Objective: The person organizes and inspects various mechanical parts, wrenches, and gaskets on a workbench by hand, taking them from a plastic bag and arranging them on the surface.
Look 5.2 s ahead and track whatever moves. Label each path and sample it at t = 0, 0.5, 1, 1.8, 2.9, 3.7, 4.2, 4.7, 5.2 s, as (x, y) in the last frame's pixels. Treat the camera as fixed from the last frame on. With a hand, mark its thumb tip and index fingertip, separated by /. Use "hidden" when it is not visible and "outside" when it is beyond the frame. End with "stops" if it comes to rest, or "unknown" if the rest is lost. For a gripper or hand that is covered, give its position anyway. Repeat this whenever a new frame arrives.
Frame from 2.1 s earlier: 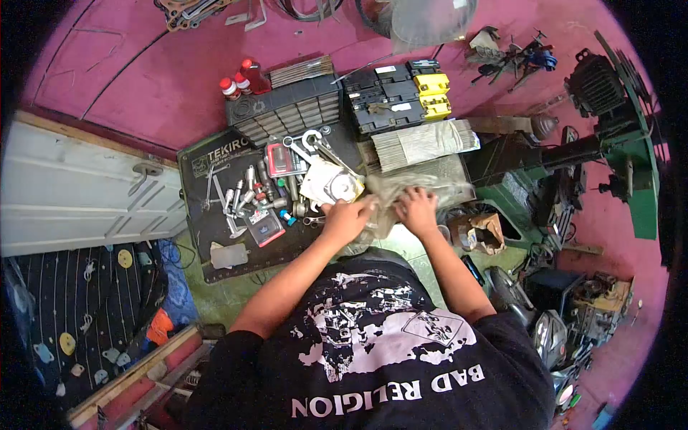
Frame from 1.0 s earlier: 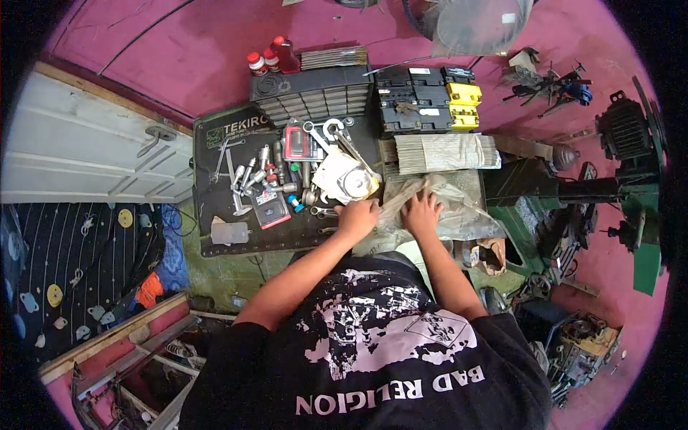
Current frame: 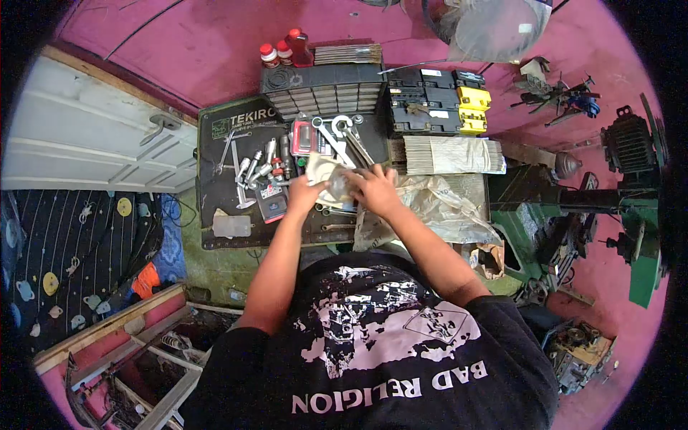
clear and yellow packet with round part: (333, 181) (255, 223) (252, 216) stops
red and black blister pack: (308, 138) (308, 138) (308, 138) (308, 138) (308, 138) (336, 126) (341, 126) (371, 150) (371, 150)
metal elbow fitting with green cap: (301, 167) (301, 167) (301, 167) (301, 167) (301, 167) (301, 167) (296, 176) (291, 186) (379, 225)
silver bent metal fitting: (261, 172) (261, 172) (258, 178) (413, 214) hidden hidden hidden hidden (418, 193)
left hand: (328, 183)/(322, 178) (247, 226)/(234, 218) (254, 190)/(250, 182) (401, 226)/(398, 210) (304, 149)/(286, 143) (259, 190)/(254, 178) (300, 175)/(299, 160) (289, 194)/(291, 183) (371, 234)/(367, 224)
right hand: (357, 193)/(350, 173) (358, 179)/(356, 163) (270, 175)/(263, 167) (424, 226)/(429, 215) (334, 157)/(328, 142) (330, 147)/(345, 124) (321, 151)/(311, 129) (306, 186)/(299, 176) (387, 233)/(393, 223)

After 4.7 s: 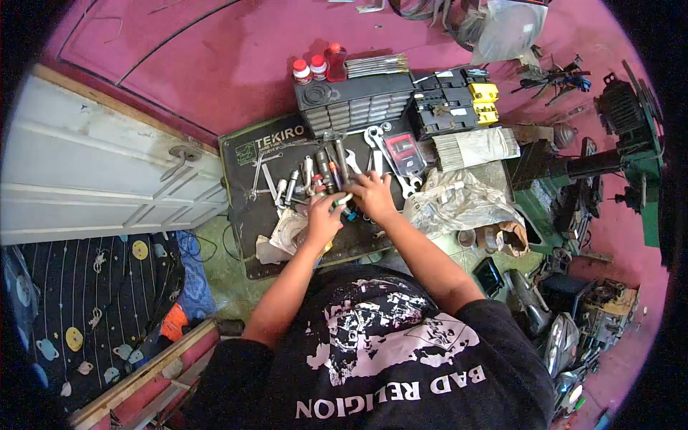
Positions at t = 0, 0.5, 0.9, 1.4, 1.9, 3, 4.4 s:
metal elbow fitting with green cap: (342, 200) (429, 223) (460, 209) (455, 203) hidden (450, 209) (450, 209)
silver metal fitting with socket end: hidden hidden hidden hidden hidden (343, 210) (464, 185)
left hand: (343, 208)/(343, 196) (426, 232)/(419, 224) (456, 215)/(450, 198) (452, 219)/(449, 209) (412, 203)/(409, 195) (330, 220)/(330, 210) (411, 201)/(408, 194)
right hand: (355, 197)/(348, 189) (438, 229)/(441, 218) (468, 209)/(473, 201) (456, 200)/(469, 188) (447, 198)/(456, 188) (362, 212)/(355, 198) (445, 204)/(444, 193)

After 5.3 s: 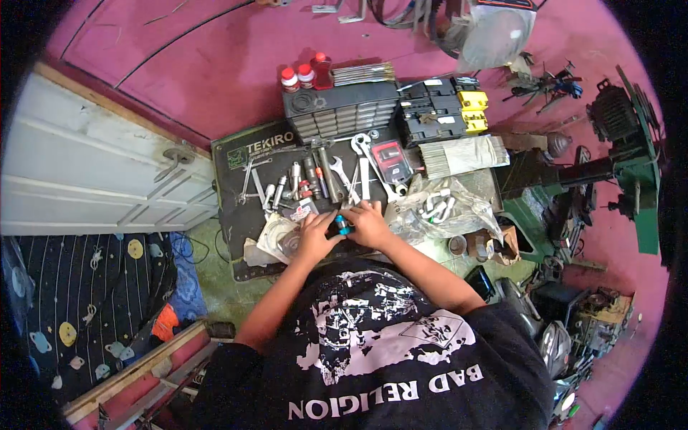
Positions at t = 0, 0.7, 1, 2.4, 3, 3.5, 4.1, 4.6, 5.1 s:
blue-capped metal fitting: (342, 225) (444, 203) (445, 203) (437, 203) stops
silver curved metal fitting: (296, 176) (296, 176) (296, 176) hidden (391, 212) (443, 221) hidden hidden hidden
left hand: (342, 238)/(336, 212) (442, 212)/(447, 195) (438, 213)/(445, 194) (292, 206)/(288, 193) (388, 219)/(388, 207) (436, 227)/(438, 218) (431, 228)/(432, 219) (369, 221)/(359, 210) (354, 233)/(337, 215)
right hand: (349, 236)/(341, 213) (443, 216)/(449, 197) (442, 215)/(451, 197) (300, 195)/(292, 183) (399, 219)/(402, 202) (456, 221)/(450, 215) (450, 220)/(451, 200) (404, 222)/(396, 206) (353, 220)/(339, 207)

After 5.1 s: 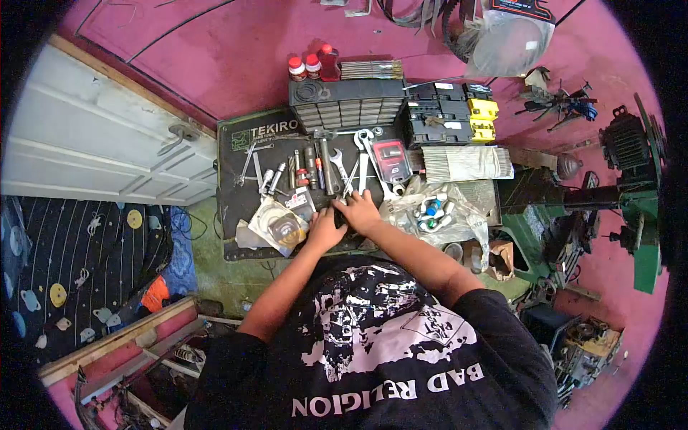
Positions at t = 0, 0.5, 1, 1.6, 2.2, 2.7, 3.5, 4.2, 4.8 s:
round metal cup part: (340, 213) (377, 220) (448, 217) (443, 208) stops
silver angled metal fitting: (267, 180) (267, 180) (267, 180) (267, 180) (267, 180) (266, 181) (300, 183) (415, 218) (418, 215)
left hand: (345, 227)/(331, 207) (370, 234)/(366, 216) (443, 229)/(443, 209) (449, 223)/(441, 207) (341, 197)/(337, 191) (264, 193)/(259, 190) (300, 186)/(299, 188) (414, 224)/(402, 220) (390, 234)/(383, 232)
right hand: (346, 214)/(334, 200) (374, 231)/(379, 209) (447, 228)/(458, 211) (448, 216)/(449, 197) (368, 205)/(361, 189) (273, 197)/(272, 192) (317, 203)/(309, 194) (434, 226)/(427, 222) (475, 231)/(484, 223)

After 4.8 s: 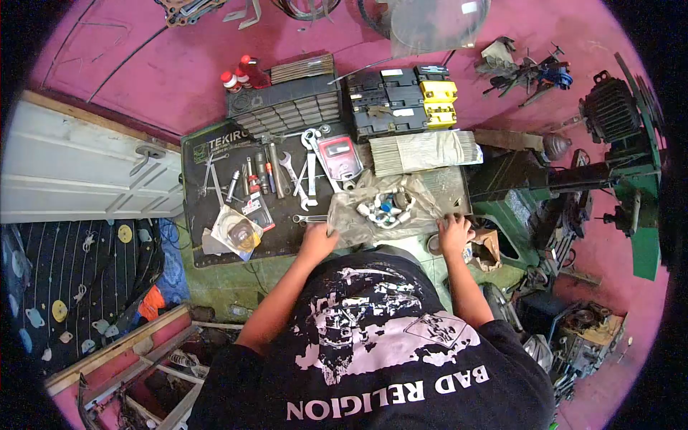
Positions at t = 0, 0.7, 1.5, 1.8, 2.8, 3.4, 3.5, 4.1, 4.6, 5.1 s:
translucent plastic bag: (385, 212) (397, 198) (394, 204) (382, 202) (399, 216) (399, 216) (399, 216) (399, 216) (399, 216) (390, 211)
red and black blister pack: (340, 157) (340, 157) (310, 178) (238, 199) (199, 204) stops
red-banded metal fitting: (254, 184) (254, 184) (254, 184) (254, 184) (254, 184) (257, 190) (257, 201) (378, 220) (389, 199) (389, 197)
left hand: (338, 233)/(332, 231) (408, 230)/(403, 223) (292, 183)/(288, 185) (223, 212)/(225, 215) (198, 214)/(183, 207) (258, 204)/(250, 186) (257, 209)/(250, 195) (373, 231)/(369, 214) (383, 208)/(383, 192) (328, 220)/(315, 215)
right hand: (439, 223)/(450, 214) (403, 232)/(406, 204) (418, 216)/(414, 199) (386, 214)/(389, 174) (270, 197)/(264, 173) (259, 199)/(255, 183) (263, 208)/(259, 193) (375, 231)/(381, 214) (394, 207)/(395, 188) (447, 235)/(453, 231)

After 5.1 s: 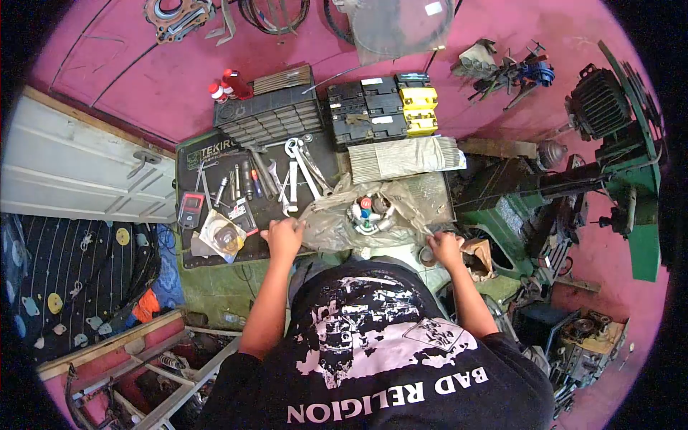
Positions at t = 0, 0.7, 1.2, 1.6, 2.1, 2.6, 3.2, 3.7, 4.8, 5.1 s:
translucent plastic bag: (368, 217) (358, 202) (356, 206) (356, 207) (360, 206) (359, 210) (353, 209) (361, 207) stops
left hand: (304, 224)/(292, 219) (331, 216)/(324, 229) (326, 212)/(318, 229) (323, 207)/(319, 224) (330, 215)/(323, 230) (337, 217)/(331, 227) (337, 226)/(324, 231) (340, 234)/(333, 230) (349, 241)/(343, 243) (347, 239)/(340, 248)
right hand: (429, 242)/(435, 238) (339, 217)/(342, 213) (345, 217)/(349, 207) (354, 224)/(355, 203) (347, 215)/(355, 201) (366, 213)/(374, 192) (357, 216)/(362, 197) (349, 231)/(355, 206) (359, 242)/(352, 235) (356, 243)/(349, 228)

